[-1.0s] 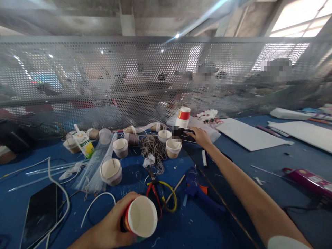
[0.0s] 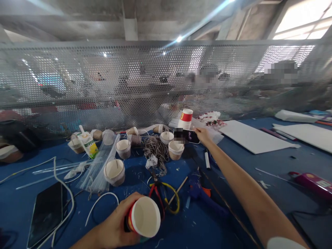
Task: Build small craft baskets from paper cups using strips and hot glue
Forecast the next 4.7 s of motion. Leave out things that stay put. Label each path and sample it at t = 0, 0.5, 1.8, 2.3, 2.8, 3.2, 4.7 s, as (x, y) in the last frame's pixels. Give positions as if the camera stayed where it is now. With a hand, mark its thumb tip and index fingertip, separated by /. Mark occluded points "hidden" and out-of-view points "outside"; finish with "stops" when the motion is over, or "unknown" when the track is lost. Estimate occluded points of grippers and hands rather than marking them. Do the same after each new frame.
red and white paper cup: (143, 217) (144, 216) (140, 202) (139, 202) (142, 203) (143, 205) (134, 197)
left hand: (157, 239)/(162, 199) (159, 239)/(163, 200) (163, 225)/(166, 190) (162, 223)/(165, 188) (163, 224)/(166, 188) (164, 225)/(166, 188) (161, 218)/(161, 184)
right hand: (209, 126)/(208, 131) (214, 122)/(213, 125) (189, 146)/(194, 142) (191, 137)/(207, 131) (179, 127)/(182, 125) (180, 123)/(182, 126) (194, 132)/(207, 127)

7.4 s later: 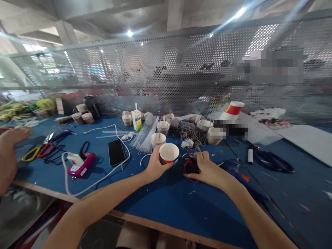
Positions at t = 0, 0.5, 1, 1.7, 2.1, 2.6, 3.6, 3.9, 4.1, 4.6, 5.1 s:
red and white paper cup: (169, 154) (166, 152) (164, 151) (164, 151) (164, 152) (167, 154) (167, 155) (170, 159) (171, 161) (170, 149) (181, 143)
scissors with red and yellow handles: (190, 165) (188, 161) (190, 158) (195, 155) (200, 152) (201, 149) (194, 150) (190, 156) (190, 158) (196, 151) (203, 145)
left hand: (189, 161)/(182, 144) (187, 158)/(179, 143) (185, 159)/(178, 143) (185, 159)/(177, 144) (186, 160)/(179, 144) (188, 163)/(181, 146) (189, 166)/(184, 148) (192, 174)/(188, 152) (193, 175)/(190, 157) (194, 160)/(188, 144) (205, 151)/(202, 139)

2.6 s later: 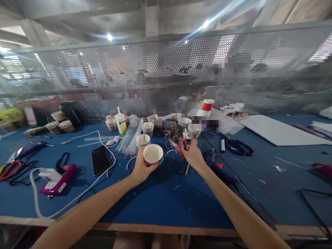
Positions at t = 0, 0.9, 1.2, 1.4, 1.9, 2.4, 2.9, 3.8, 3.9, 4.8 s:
red and white paper cup: (153, 155) (153, 156) (156, 159) (157, 162) (155, 149) (166, 142) (158, 154) (156, 158) (155, 157) (151, 157)
scissors with red and yellow handles: (184, 145) (177, 147) (174, 154) (174, 155) (179, 148) (185, 141) (185, 142) (172, 159) (172, 157) (177, 149)
left hand: (174, 160)/(166, 145) (175, 163)/(169, 146) (178, 170)/(173, 150) (178, 171)/(175, 154) (179, 157)/(173, 142) (188, 147)/(185, 136) (180, 163)/(176, 147) (174, 166)/(169, 147) (174, 165)/(168, 147) (169, 159)/(167, 147)
right hand: (194, 140)/(196, 146) (193, 152)/(196, 139) (190, 159)/(187, 146) (190, 161)/(187, 146) (196, 148)/(198, 141) (200, 139)/(201, 134) (199, 137)/(197, 132) (191, 159)/(182, 148) (192, 158)/(183, 148) (193, 149)/(193, 145)

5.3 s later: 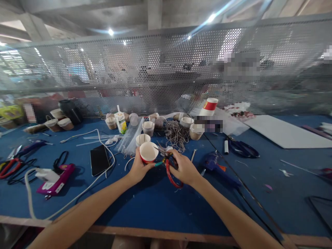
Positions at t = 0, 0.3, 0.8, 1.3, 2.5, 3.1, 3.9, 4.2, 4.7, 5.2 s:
red and white paper cup: (148, 153) (152, 153) (152, 155) (154, 156) stops
scissors with red and yellow handles: (169, 162) (171, 160) (172, 160) (172, 161) (170, 162) (169, 161) (172, 158) (171, 159) (171, 159) (174, 155)
left hand: (172, 162)/(162, 147) (171, 162)/(162, 145) (170, 161)/(164, 147) (169, 161)/(165, 148) (168, 161)/(164, 150) (168, 161)/(164, 149) (171, 163)/(167, 148) stops
right hand: (185, 163)/(183, 154) (188, 161)/(186, 152) (190, 161)/(186, 151) (189, 162)/(186, 152) (188, 159)/(185, 153) (188, 158)/(185, 155) (189, 157)/(187, 149) (188, 158)/(186, 149) (192, 158)/(186, 150) (189, 155)/(189, 147)

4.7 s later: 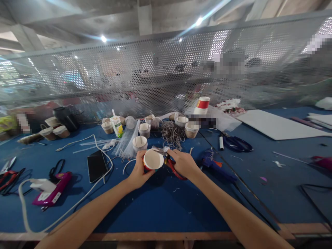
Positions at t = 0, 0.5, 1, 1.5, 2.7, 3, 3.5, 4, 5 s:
left hand: (170, 167)/(166, 151) (171, 167)/(166, 149) (171, 170)/(170, 150) (169, 171)/(169, 151) (171, 173)/(170, 157) (171, 174)/(171, 158) (172, 173)/(168, 152) (173, 175)/(171, 153) (172, 175)/(172, 155)

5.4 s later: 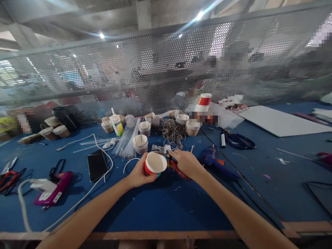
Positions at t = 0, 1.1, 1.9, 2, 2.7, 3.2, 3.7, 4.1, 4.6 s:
scissors with red and yellow handles: (172, 163) (172, 161) (172, 164) (172, 165) (171, 166) (172, 166) (172, 167) (172, 170) (171, 166)
left hand: (174, 174)/(172, 157) (172, 176)/(169, 155) (171, 180)/(175, 158) (172, 180)/(175, 159) (171, 180)/(175, 161) (172, 180)/(176, 158) (171, 181)/(175, 161) (170, 182)/(175, 164) (170, 182)/(176, 161)

